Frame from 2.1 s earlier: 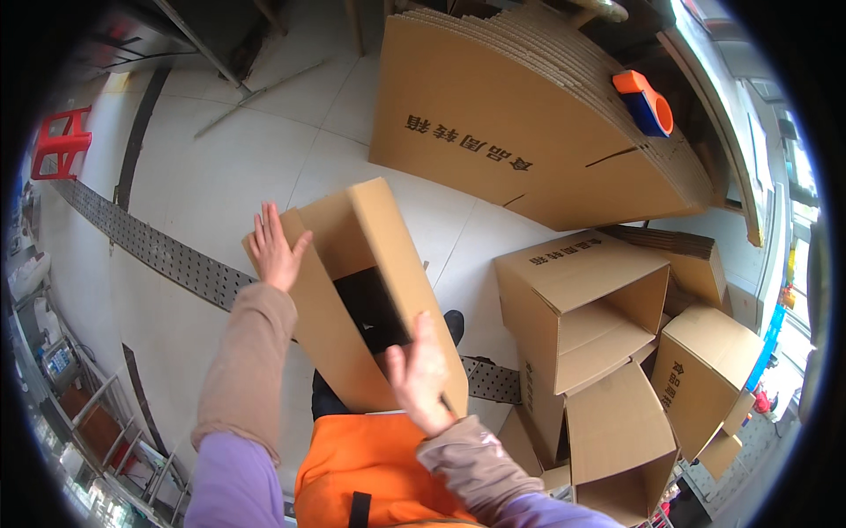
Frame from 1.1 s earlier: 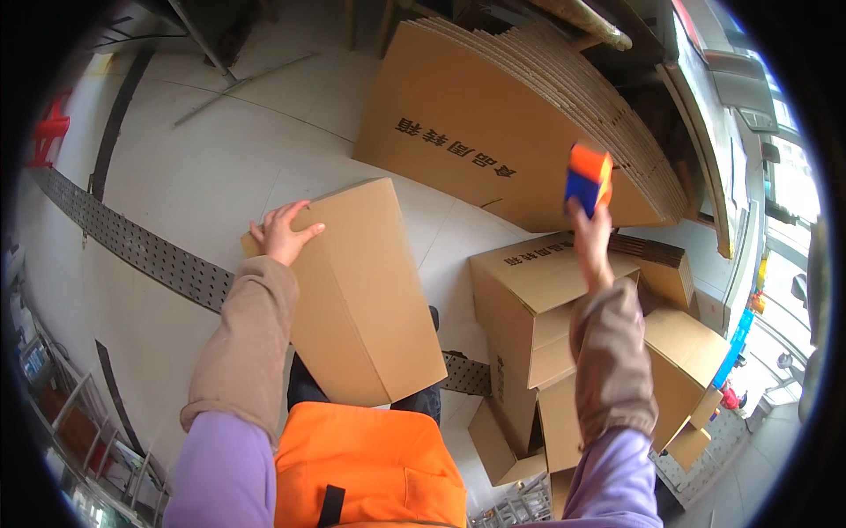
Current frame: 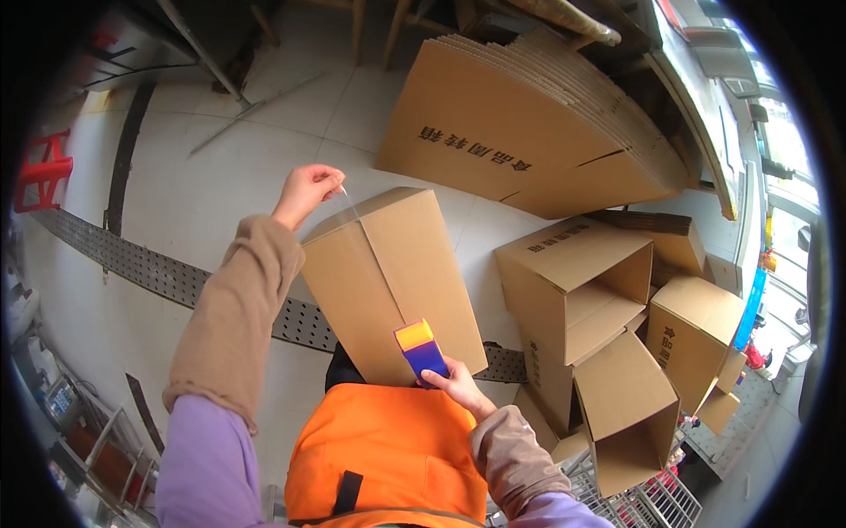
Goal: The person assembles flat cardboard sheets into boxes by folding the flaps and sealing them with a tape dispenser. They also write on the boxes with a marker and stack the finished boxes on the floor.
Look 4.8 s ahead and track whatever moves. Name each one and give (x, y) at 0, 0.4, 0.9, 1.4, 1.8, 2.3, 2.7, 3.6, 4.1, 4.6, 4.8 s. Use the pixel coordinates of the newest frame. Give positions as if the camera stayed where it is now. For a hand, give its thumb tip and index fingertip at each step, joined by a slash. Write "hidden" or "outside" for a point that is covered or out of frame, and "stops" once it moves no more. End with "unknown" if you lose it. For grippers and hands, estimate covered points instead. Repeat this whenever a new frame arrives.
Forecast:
brown cardboard box with printed characters: (393, 284) (400, 288) (399, 300) (403, 303) (451, 315) (538, 352) (516, 378) (622, 260) (701, 267) (671, 298) (671, 298)
orange and blue tape dispenser: (422, 350) (400, 328) (439, 402) (431, 375) hidden hidden hidden (615, 408) (706, 448) (711, 442) (689, 224)
left hand: (341, 177)/(343, 180) (336, 197)/(336, 174) (353, 193)/(324, 164) (347, 185)/(324, 163) (304, 182)/(306, 167) (356, 330)/(379, 327) (421, 353)/(449, 369) (567, 446)/(582, 395) (709, 417)/(712, 405) (546, 294)/(533, 289) (534, 171)/(508, 179)
right hand: (419, 367)/(417, 361) (398, 344)/(401, 342) (435, 419)/(436, 408) (414, 371)/(413, 376) (456, 378)/(448, 375) (545, 446)/(546, 436) (467, 444)/(466, 433) (605, 404)/(601, 385) (702, 440)/(701, 426) (699, 431)/(697, 413) (663, 244)/(658, 238)

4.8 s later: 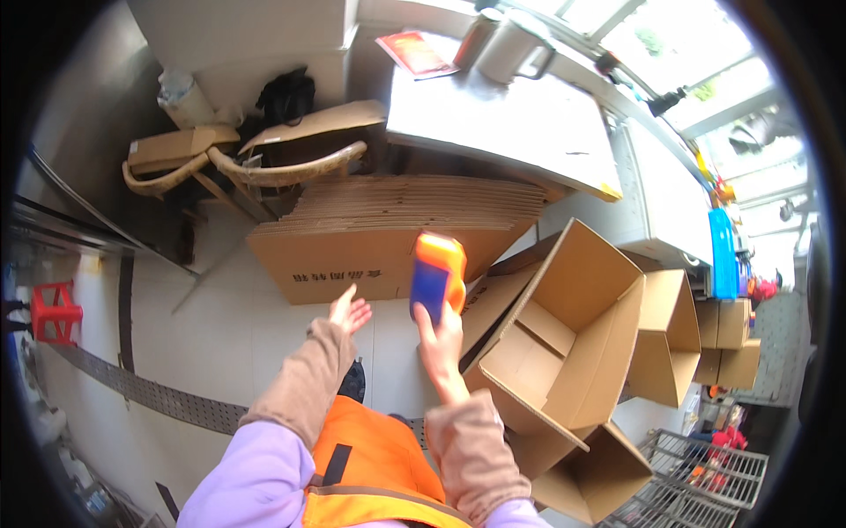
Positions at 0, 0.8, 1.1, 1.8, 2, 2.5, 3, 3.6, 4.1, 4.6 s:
orange and blue tape dispenser: (438, 277) (444, 194) (444, 194) (444, 194) (444, 194) (444, 194) (444, 194) (444, 194) (444, 194) (456, 192)
brown cardboard box with printed characters: (370, 264) (386, 296) (349, 326) (293, 338) (322, 371) (307, 387) (298, 387) (314, 362) (315, 370) (325, 378)
left hand: (353, 284)/(351, 293) (366, 293)/(363, 294) (343, 342)/(336, 338) (271, 396)/(273, 388) (322, 436)/(319, 427) (384, 438)/(371, 415) (337, 410)/(340, 408) (292, 381)/(272, 377) (255, 349)/(241, 340) (263, 347)/(246, 338)
right hand: (418, 307)/(426, 301) (431, 278)/(425, 255) (417, 340)/(410, 316) (329, 311)/(326, 301) (281, 298)/(264, 275) (295, 371)/(277, 361) (280, 386)/(267, 364) (302, 375)/(297, 352) (312, 396)/(312, 374) (449, 205)/(463, 207)

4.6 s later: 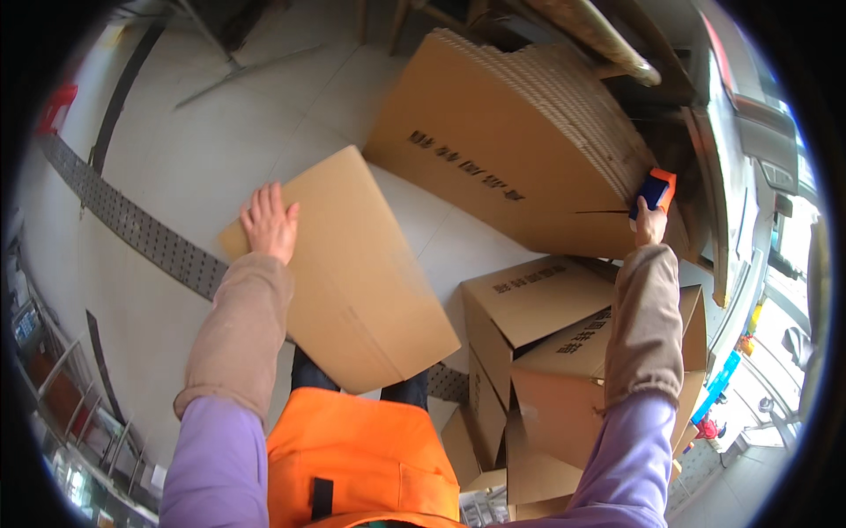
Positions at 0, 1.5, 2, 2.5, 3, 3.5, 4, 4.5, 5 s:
orange and blue tape dispenser: (653, 194) (351, 296) (372, 349) (404, 361) (420, 381) outside outside (347, 497) (287, 481)
brown cardboard box with printed characters: (350, 277) (360, 263) (327, 263) (305, 249) (278, 244) (549, 222) (403, 392) (436, 397) (436, 397)
left hand: (293, 207)/(273, 184) (297, 186)/(297, 181) (300, 174)/(270, 147) (285, 148)/(265, 123) (108, 183)/(130, 152) unknown
right hand: (632, 194)/(637, 205) (353, 324)/(356, 319) (364, 373)/(370, 360) (395, 361)/(397, 359) (409, 372)/(401, 365) outside/(538, 513) (408, 512)/(422, 504) (348, 484)/(347, 483) (299, 467)/(296, 462)

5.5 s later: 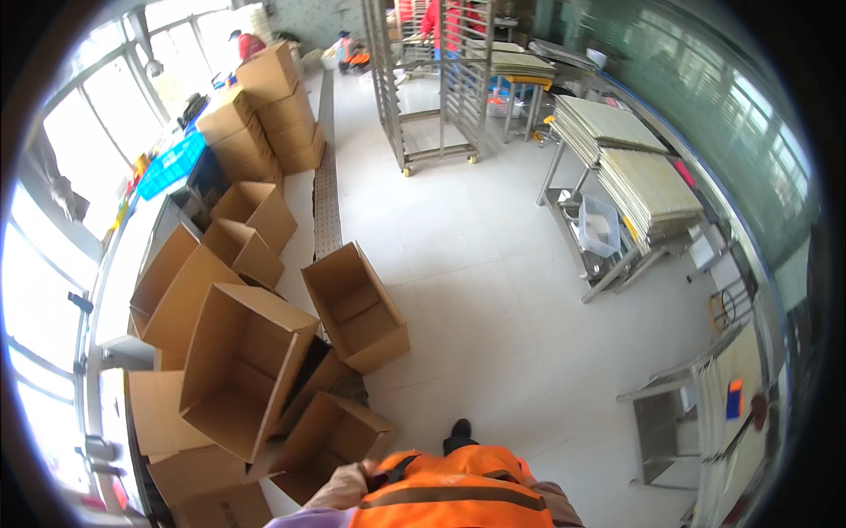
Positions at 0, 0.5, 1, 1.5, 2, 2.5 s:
orange and blue tape dispenser: (524, 430) (551, 330) (467, 210) (404, 137) (280, 170) (201, 187)
left hand: (376, 459)/(375, 459) (394, 367)/(394, 371) (398, 223)/(394, 224) (364, 302)/(366, 306) (275, 212)/(272, 216) (279, 242)/(280, 246)
right hand: (512, 479)/(518, 477) (544, 346)/(550, 342) (517, 277)/(522, 278) (406, 146)/(406, 145) (286, 170)/(285, 174) (211, 184)/(209, 183)

